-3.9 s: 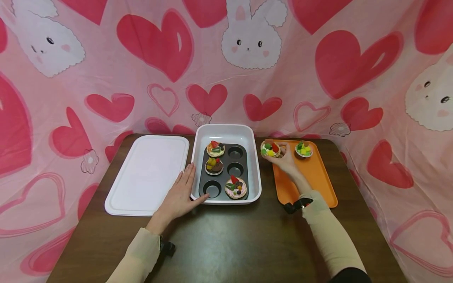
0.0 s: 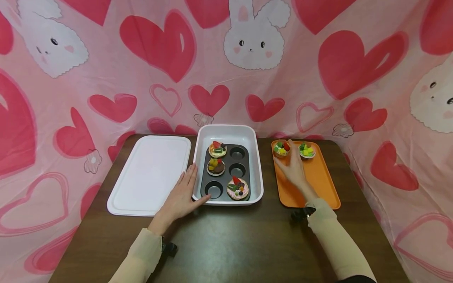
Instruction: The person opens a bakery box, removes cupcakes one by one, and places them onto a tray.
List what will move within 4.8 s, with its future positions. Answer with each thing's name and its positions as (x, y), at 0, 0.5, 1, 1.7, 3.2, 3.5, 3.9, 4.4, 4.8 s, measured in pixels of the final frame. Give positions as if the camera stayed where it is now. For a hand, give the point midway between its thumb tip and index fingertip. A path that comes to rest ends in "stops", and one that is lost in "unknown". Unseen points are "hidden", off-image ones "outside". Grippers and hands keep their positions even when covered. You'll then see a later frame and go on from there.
pink-frosted cupcake with berries: (238, 189) (238, 189) (238, 189) (238, 189) (237, 189) (237, 187) (238, 183) (238, 181) (237, 178)
right hand: (282, 148) (257, 167) (239, 183) (233, 187) (235, 191) (235, 188) (235, 186) (236, 185) (235, 180)

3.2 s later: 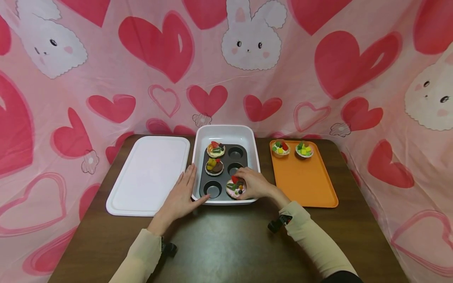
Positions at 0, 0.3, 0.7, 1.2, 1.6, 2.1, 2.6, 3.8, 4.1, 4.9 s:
pink-frosted cupcake with berries: (236, 188) (236, 186) (237, 182) (236, 181) (236, 178) (235, 171) (235, 171) (242, 162) (251, 162) (270, 162)
right hand: (233, 190) (233, 188) (233, 186) (234, 184) (233, 179) (237, 172) (237, 171) (246, 164) (254, 163) (273, 164)

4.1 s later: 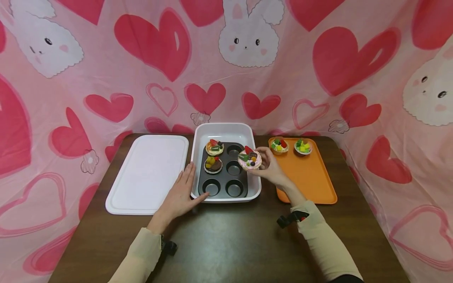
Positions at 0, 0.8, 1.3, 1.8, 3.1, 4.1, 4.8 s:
pink-frosted cupcake with berries: (250, 160) (268, 160) (280, 161) (289, 162) (299, 164) (306, 163) (307, 163)
right hand: (253, 161) (272, 162) (284, 163) (291, 162) (300, 164) (309, 164) (311, 163)

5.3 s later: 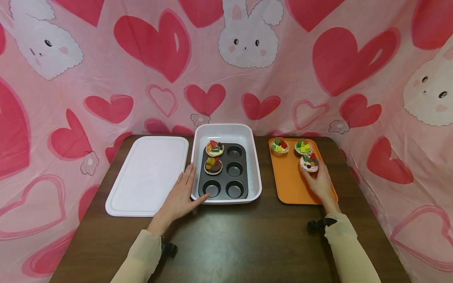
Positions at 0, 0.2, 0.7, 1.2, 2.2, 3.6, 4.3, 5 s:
right hand: (312, 164) (312, 164) (314, 165) (314, 164) (273, 148) (219, 144) (215, 147) (214, 150)

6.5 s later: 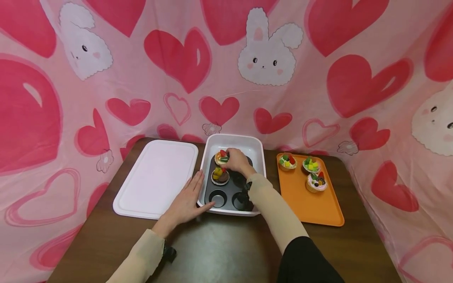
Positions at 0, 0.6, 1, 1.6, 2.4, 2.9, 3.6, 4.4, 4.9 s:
yellow-cream cupcake with strawberry and leaves: (222, 158) (222, 152) (226, 153) (232, 153) (238, 159) (243, 163) (261, 167) (281, 172) (290, 174)
right hand: (221, 160) (220, 157) (225, 156) (233, 154) (239, 159) (245, 162) (264, 167) (284, 172) (295, 174)

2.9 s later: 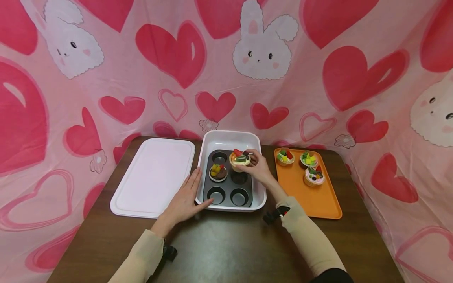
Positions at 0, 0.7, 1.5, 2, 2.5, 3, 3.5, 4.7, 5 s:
yellow-cream cupcake with strawberry and leaves: (240, 160) (258, 163) (279, 168) (288, 169) (291, 171) stops
right hand: (242, 159) (261, 164) (282, 168) (293, 170) (296, 172) (295, 173) (293, 174) (294, 170) (288, 169)

